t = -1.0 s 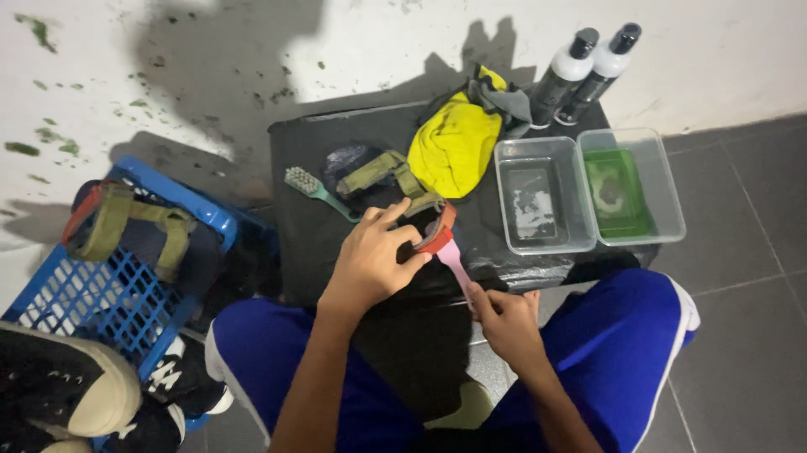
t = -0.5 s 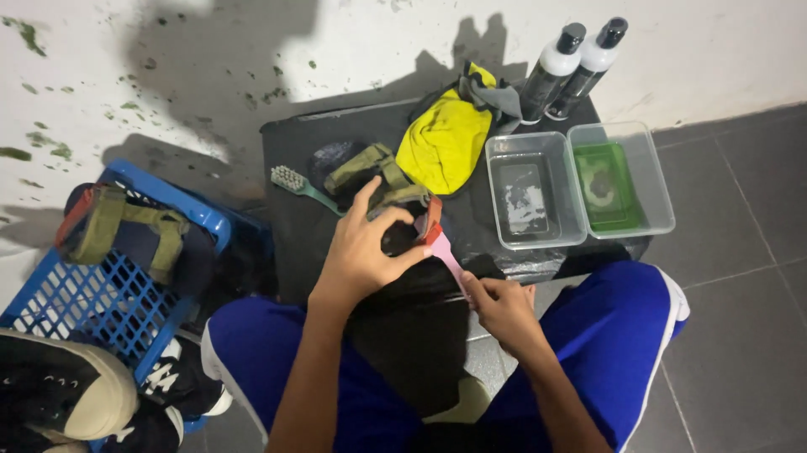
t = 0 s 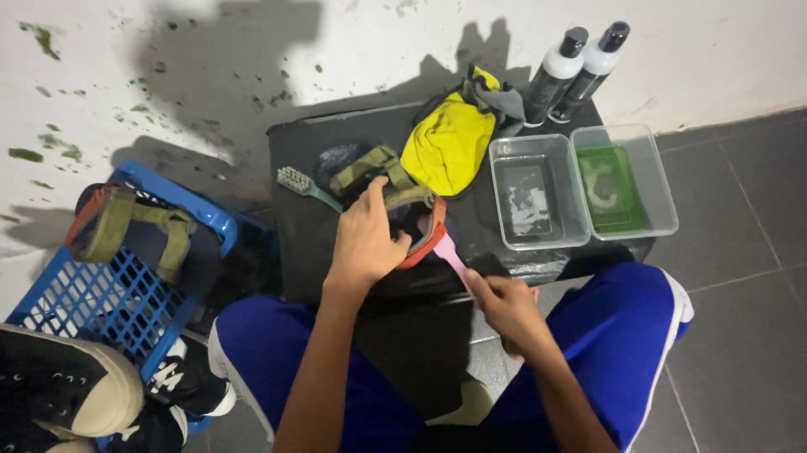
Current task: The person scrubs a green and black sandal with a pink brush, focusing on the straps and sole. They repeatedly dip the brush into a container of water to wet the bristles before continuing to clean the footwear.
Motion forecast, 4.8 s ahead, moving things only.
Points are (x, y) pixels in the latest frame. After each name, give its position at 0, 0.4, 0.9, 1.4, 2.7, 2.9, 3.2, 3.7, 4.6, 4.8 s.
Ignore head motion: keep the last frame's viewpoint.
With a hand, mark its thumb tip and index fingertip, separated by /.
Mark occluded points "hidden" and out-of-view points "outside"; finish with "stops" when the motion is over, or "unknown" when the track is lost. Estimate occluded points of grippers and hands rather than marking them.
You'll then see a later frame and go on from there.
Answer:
pink brush: (455, 260) (435, 250) (437, 248) (457, 245) (485, 256) (482, 244) (483, 259) (491, 271) (485, 261) (465, 246)
green and black sandal with red heel strap: (383, 199) (391, 200) (389, 200) (390, 200) stops
left hand: (399, 231)/(384, 178) (392, 239)/(385, 188) (393, 239)/(383, 188) (396, 236)/(386, 187) (406, 239)/(391, 176) (407, 237)/(393, 172) (400, 233)/(391, 169) (428, 232)/(404, 189) (425, 219)/(410, 226) (424, 222)/(410, 225)
right hand: (467, 275)/(479, 311) (450, 268)/(461, 301) (452, 267)/(464, 299) (471, 261)/(478, 298) (500, 272)/(503, 311) (496, 262)/(494, 297) (492, 279)/(502, 325) (511, 297)/(516, 335) (493, 278)/(497, 320) (471, 264)/(471, 296)

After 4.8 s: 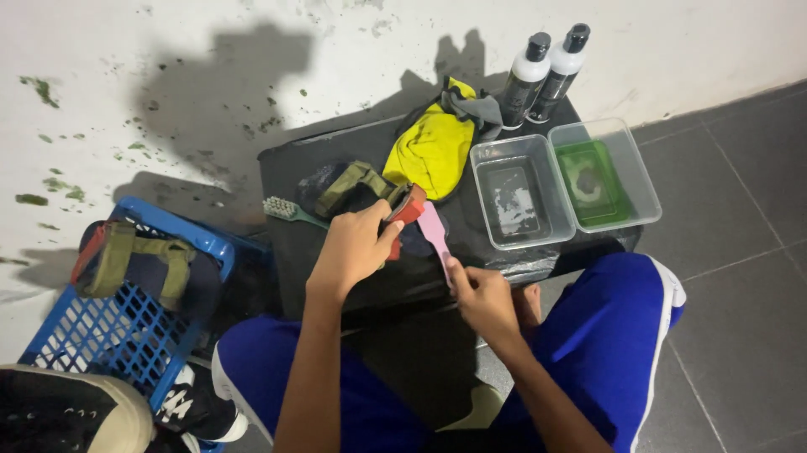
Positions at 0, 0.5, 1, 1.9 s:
left hand: (397, 228)/(384, 233) (390, 227)/(379, 231) (386, 226)/(377, 221) (380, 225)/(373, 219)
right hand: (449, 265)/(453, 297) (443, 280)/(449, 314) (449, 284)/(449, 316) (455, 271)/(454, 308)

